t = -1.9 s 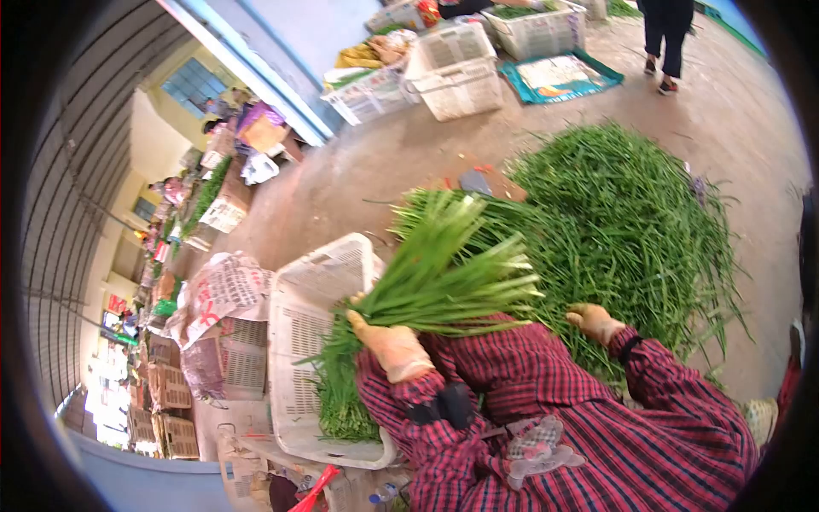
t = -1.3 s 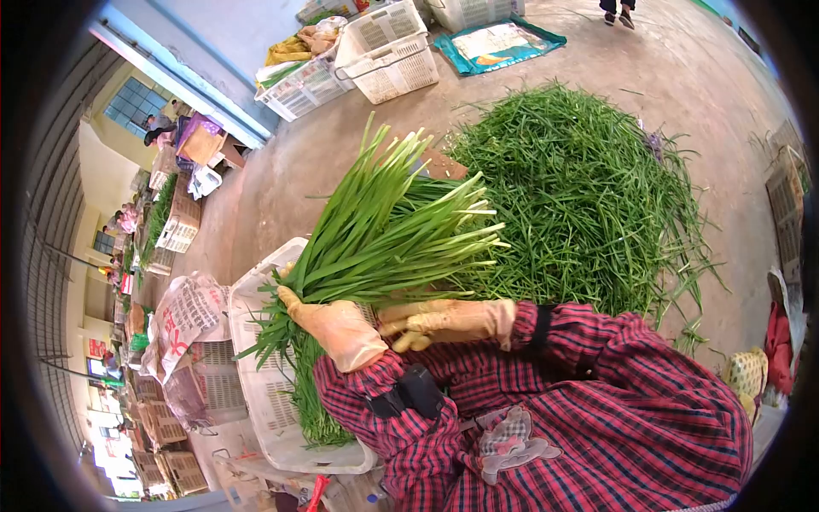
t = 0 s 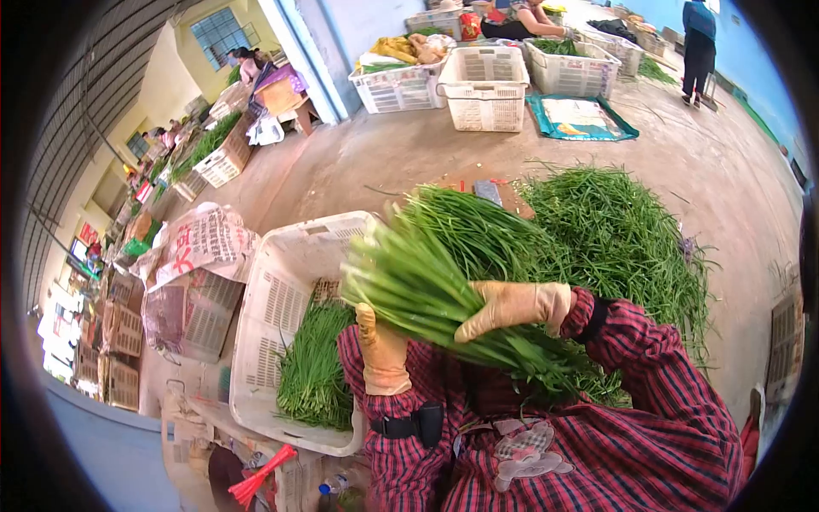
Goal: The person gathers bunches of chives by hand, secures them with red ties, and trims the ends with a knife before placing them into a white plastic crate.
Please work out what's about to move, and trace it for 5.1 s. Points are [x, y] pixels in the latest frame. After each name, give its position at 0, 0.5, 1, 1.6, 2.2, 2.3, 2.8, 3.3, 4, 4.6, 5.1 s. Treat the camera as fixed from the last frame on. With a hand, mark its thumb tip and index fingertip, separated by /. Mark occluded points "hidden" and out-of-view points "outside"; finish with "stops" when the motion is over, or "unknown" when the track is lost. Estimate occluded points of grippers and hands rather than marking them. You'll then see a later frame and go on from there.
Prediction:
loose handful of chives: [448, 305] [411, 361] [435, 358] [444, 369] [316, 256] [343, 248] [478, 241] [464, 209] hidden hidden hidden
large bunch of chives: [481, 234] [481, 234] [481, 234] [481, 234] [481, 234] [481, 234] [481, 234] [481, 234] [457, 225] [452, 202] [452, 202]
red tie: hidden [418, 252] [418, 252] [418, 252] [418, 252] [418, 252] [418, 252] [418, 252] [457, 185] [458, 184] [436, 206]
left hand: [362, 307]/[375, 265] [333, 330]/[347, 277] [352, 316]/[369, 296] [375, 318]/[379, 299] [210, 295]/[215, 278] [231, 275]/[236, 259] [421, 217]/[422, 208] [410, 242]/[404, 229] [421, 221]/[424, 224] [433, 205]/[434, 208] [427, 210]/[428, 214]
right hand: [456, 339]/[429, 309] [409, 367]/[399, 346] [346, 278]/[330, 254] [352, 328]/[328, 299] [494, 249]/[480, 216] [493, 236]/[486, 188] [473, 256]/[463, 227] [437, 204]/[444, 180] [436, 221]/[443, 191] [458, 180]/[461, 175] [430, 187]/[436, 188]

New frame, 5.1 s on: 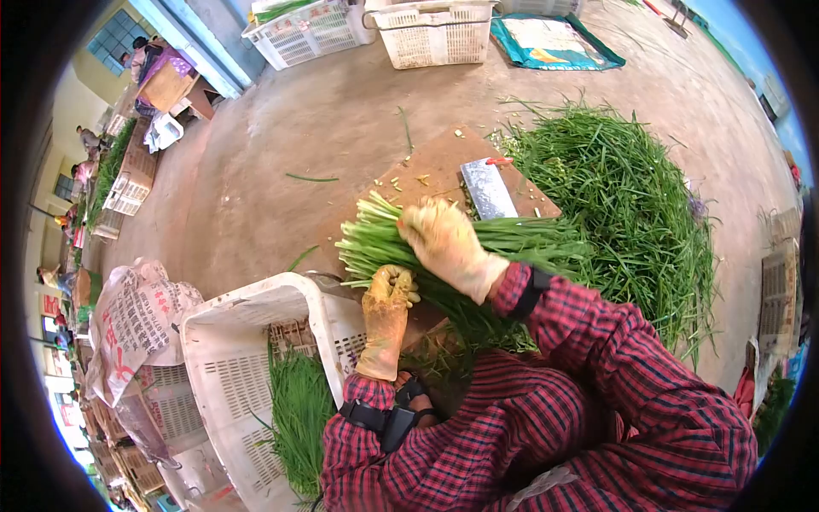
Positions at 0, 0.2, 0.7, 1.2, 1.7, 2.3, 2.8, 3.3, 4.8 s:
large bunch of chives: [454, 256] [470, 260] [467, 272] [467, 271] [465, 268] [471, 271] [471, 271] [477, 266] [467, 267]
red tie: [412, 237] [400, 258] [410, 255] [407, 263] [408, 265] [406, 265] [411, 253] [412, 253] [414, 273]
left hand: [407, 272]/[407, 273] [402, 292]/[405, 292] [401, 288]/[402, 286] [392, 289]/[389, 282] [411, 294]/[399, 281] [409, 311]/[388, 295] [404, 311]/[403, 309] [420, 277]/[416, 279] [446, 332]/[446, 312]
right hand: [404, 229]/[414, 226] [407, 263]/[407, 257] [410, 287]/[405, 279] [409, 294]/[402, 283] [411, 283]/[406, 275] [412, 279]/[409, 269] [414, 276]/[410, 267] [421, 268]/[414, 262] [430, 339]/[422, 328]

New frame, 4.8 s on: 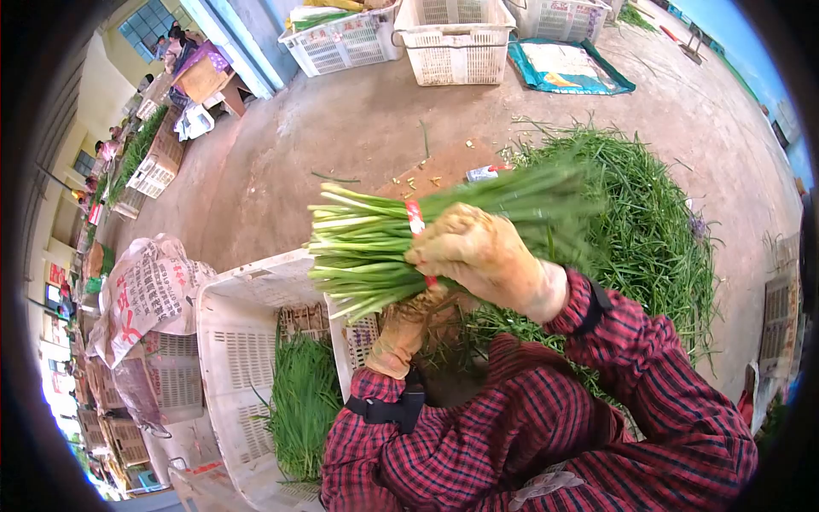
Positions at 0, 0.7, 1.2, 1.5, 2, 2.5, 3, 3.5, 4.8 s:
large bunch of chives: [461, 233] [474, 226] [442, 183] [424, 187] [456, 215] [463, 231] [467, 232] [464, 233] [473, 230]
red tie: [418, 233] [422, 269] [370, 247] [387, 259] [412, 276] [423, 288] hidden hidden [427, 286]
left hand: [442, 296]/[444, 280] [416, 300]/[395, 244] [411, 268]/[385, 240] [402, 255]/[393, 238] [417, 289]/[386, 239] [417, 302]/[400, 258] [422, 307]/[407, 262] [421, 310]/[407, 269] [431, 292]/[414, 268]
right hand: [425, 269]/[419, 258] [415, 267]/[414, 262] [383, 276]/[382, 271] [394, 280]/[392, 274] [397, 271]/[399, 266] [405, 280]/[410, 278] [411, 296]/[406, 286] [406, 290]/[405, 280] [413, 282]/[412, 276]

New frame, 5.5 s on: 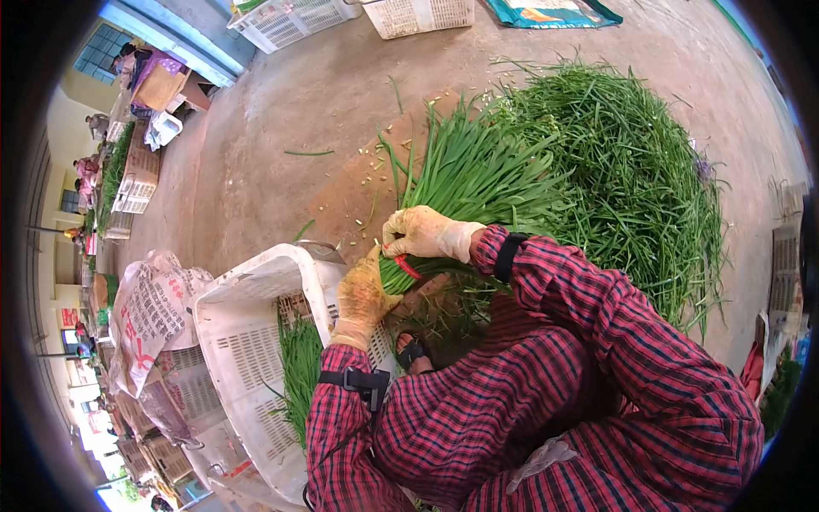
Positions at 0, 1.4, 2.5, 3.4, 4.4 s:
large bunch of chives: [458, 198] [425, 203] [438, 218] [445, 210] [550, 255]
red tie: [406, 266] [400, 268] [376, 257] [403, 283] [632, 251]
left hand: [402, 292]/[378, 246] [394, 258]/[389, 258] [383, 254]/[377, 259] [394, 272]/[383, 245] [567, 471]/[588, 425]
right hand: [391, 259]/[392, 249] [387, 240]/[389, 237] [394, 275]/[391, 269] [388, 262]/[385, 248] [665, 210]/[667, 197]

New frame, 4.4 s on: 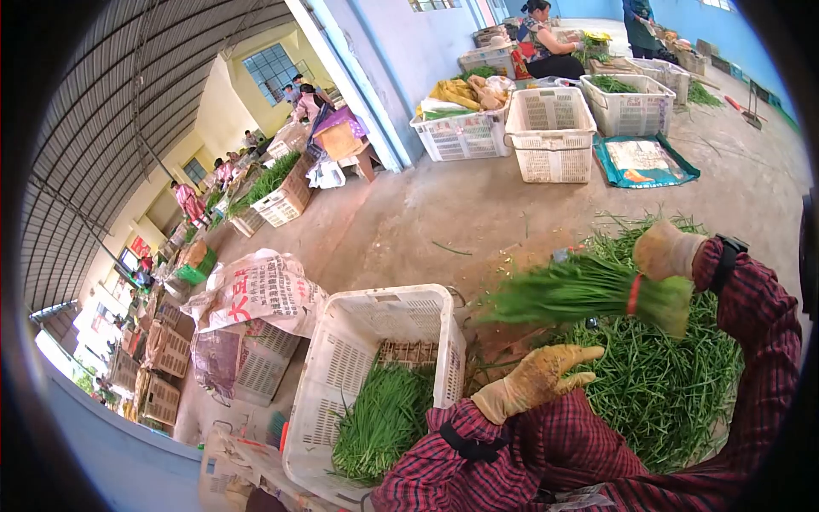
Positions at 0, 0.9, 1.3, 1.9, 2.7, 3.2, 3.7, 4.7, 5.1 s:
large bunch of chives: [591, 293] [648, 289] [663, 325] [655, 332] [607, 279] [532, 277] [506, 326] [496, 322] [495, 322]
red tie: [633, 294] [663, 290] [667, 334] [678, 313] [600, 246] [532, 254] [528, 308] hidden hidden
cleaver with black handle: hidden [595, 267] [595, 267] [595, 267] [595, 267] [595, 267] [576, 266] [569, 277] [561, 280]
left hand: [588, 379]/[599, 347] [618, 342]/[607, 305] [657, 352]/[663, 303] [666, 328]/[656, 272] [621, 267]/[588, 252] [544, 269]/[519, 239] [532, 321]/[515, 296] [554, 309]/[535, 290] [551, 310]/[533, 289]
right hand: [648, 269]/[652, 265] [680, 268]/[680, 265] [673, 312]/[674, 308] [681, 294]/[685, 290] [619, 250]/[622, 257] [595, 299]/[588, 296] [585, 303]/[589, 279] [588, 303]/[586, 296] [580, 307]/[582, 300]

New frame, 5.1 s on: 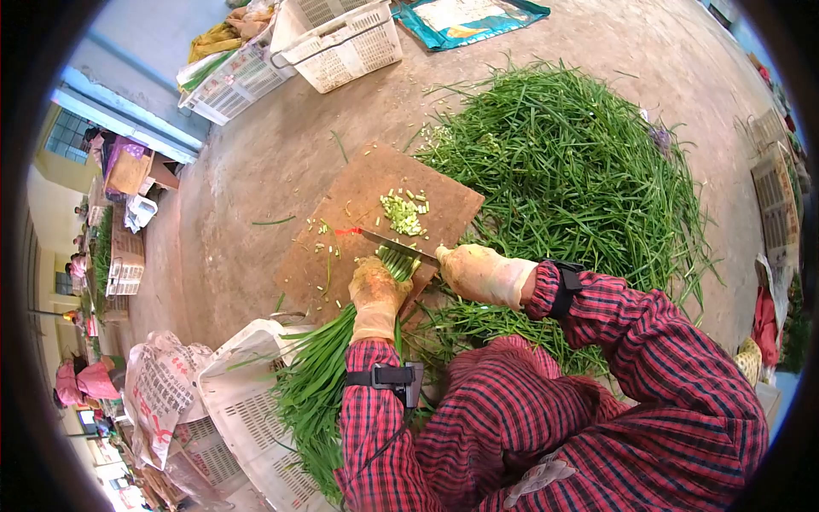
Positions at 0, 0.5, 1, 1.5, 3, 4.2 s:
large bunch of chives: [346, 338] [344, 339] [352, 354] [366, 469] outside outside
cleaver with black handle: [399, 247] [392, 229] [423, 202] [432, 210] stops
left hand: [410, 279]/[371, 260] [409, 281]/[373, 257] [413, 296]/[376, 263] [410, 441]/[315, 444] outside outside
right hand: [449, 276]/[446, 263] [428, 246]/[427, 238] [461, 229]/[452, 209] [431, 314]/[424, 322] outside outside

